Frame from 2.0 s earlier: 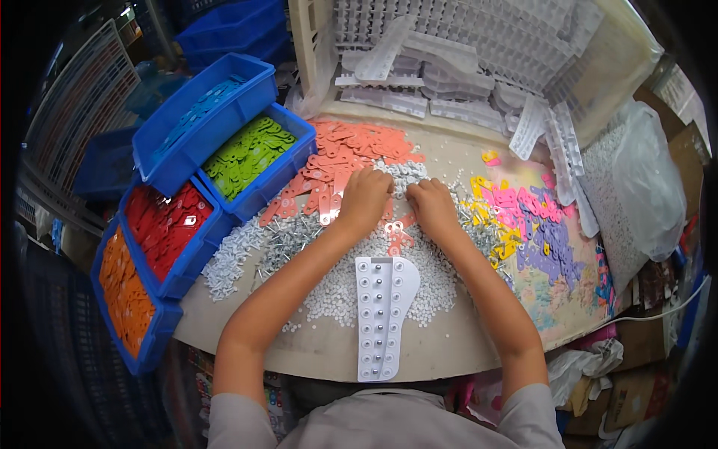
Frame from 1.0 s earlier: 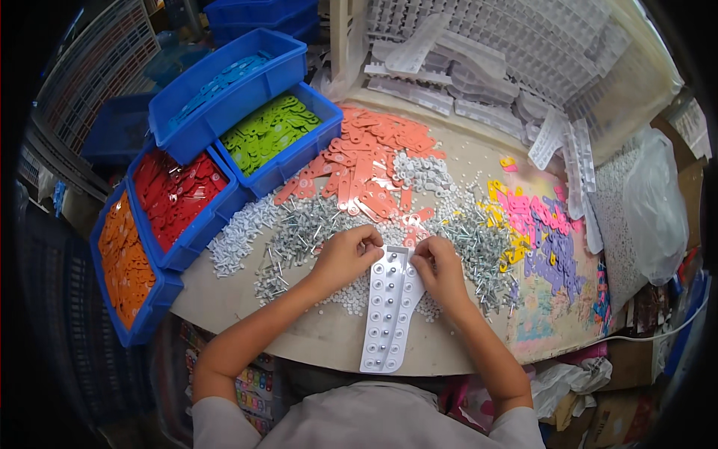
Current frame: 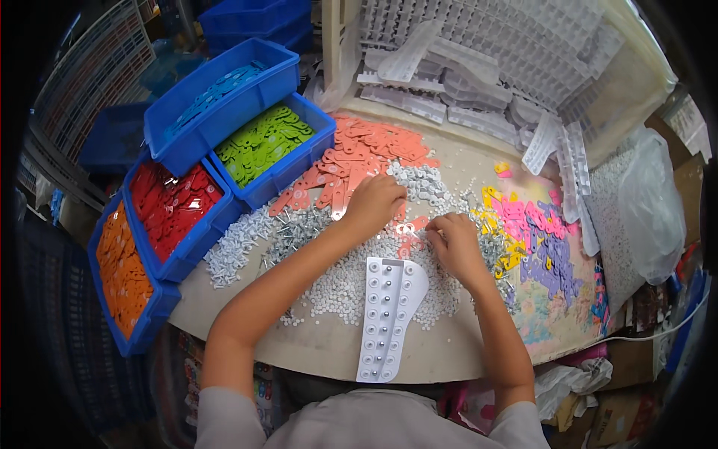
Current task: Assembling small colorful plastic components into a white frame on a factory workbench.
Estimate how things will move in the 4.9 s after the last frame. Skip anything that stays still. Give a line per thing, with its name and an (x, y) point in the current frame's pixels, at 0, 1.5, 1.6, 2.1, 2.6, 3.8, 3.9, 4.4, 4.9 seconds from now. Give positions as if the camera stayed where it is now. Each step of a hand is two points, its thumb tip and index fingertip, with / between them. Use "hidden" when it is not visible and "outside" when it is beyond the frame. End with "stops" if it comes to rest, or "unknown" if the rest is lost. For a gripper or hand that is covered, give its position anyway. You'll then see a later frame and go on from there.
left hand: (402, 204)/(402, 199) (376, 281)/(375, 276) (377, 280)/(374, 276) (402, 219)/(394, 217) (413, 206)/(408, 205) (380, 295)/(377, 290) (380, 296)/(375, 292) (375, 265)/(370, 261) (392, 186)/(388, 182)
right hand: (434, 233)/(434, 228) (411, 286)/(412, 280) (411, 286)/(413, 280) (413, 277)/(417, 275) (427, 211)/(434, 207) (406, 301)/(409, 296) (406, 301)/(409, 296) (404, 302)/(408, 297) (422, 206)/(424, 204)

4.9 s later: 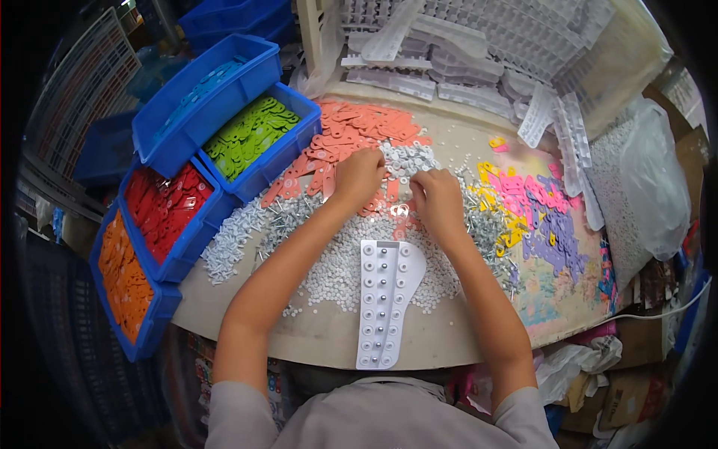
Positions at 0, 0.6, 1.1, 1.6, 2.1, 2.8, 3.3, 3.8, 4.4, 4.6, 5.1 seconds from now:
left hand: (381, 168)/(377, 164) (376, 191)/(373, 187) (368, 303)/(367, 299) (371, 303)/(367, 297) (389, 177)/(390, 171) (384, 189)/(382, 181) (371, 320)/(371, 314) (369, 320)/(362, 316) (390, 178)/(390, 175) (393, 178)/(392, 174) (363, 242)/(361, 236)
right hand: (413, 185)/(415, 183) (413, 190)/(416, 186) (405, 303)/(404, 297) (401, 302)/(405, 298) (412, 268)/(415, 264) (403, 186)/(407, 182) (405, 317)/(404, 312) (400, 320)/(398, 313) (433, 281)/(434, 274) (434, 239)/(435, 234) (401, 178)/(401, 174)

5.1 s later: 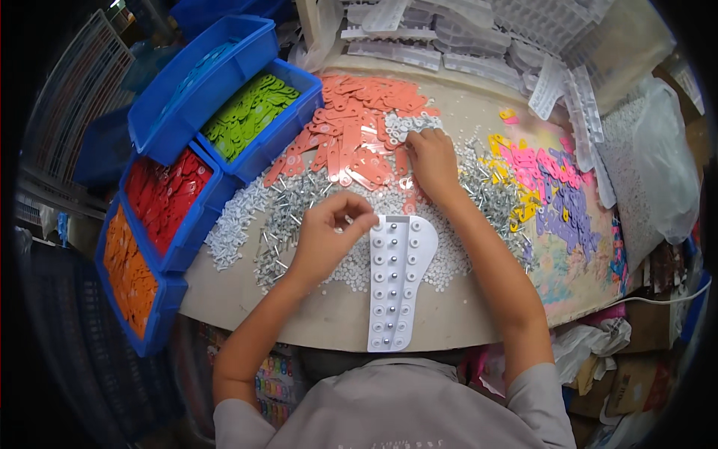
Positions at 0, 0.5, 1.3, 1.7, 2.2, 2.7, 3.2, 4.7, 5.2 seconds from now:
small white plastic ring: (376, 218) (383, 313) (381, 310) stops
small white plastic ring: hidden (406, 287) (406, 308) stops
small white plastic ring: hidden hidden hidden hidden hidden (396, 245) (382, 327) stops
small white plastic ring: hidden hidden hidden hidden hidden (428, 233) (402, 324) stops
left hand: (372, 216)/(370, 210) (380, 317)/(381, 311) (379, 314)/(376, 310) (374, 235)/(370, 231) (409, 154)/(407, 149) (390, 256)/(392, 245) (380, 331)/(380, 326) (398, 139)/(388, 139) (395, 180)/(393, 166)
right hand: (409, 149)/(409, 144) (420, 289)/(414, 281) (416, 320)/(409, 310) (413, 314)/(410, 307) (437, 152)/(437, 148) (432, 242)/(432, 232) (409, 328)/(409, 322) (447, 148)/(445, 144) (445, 191)/(447, 183)

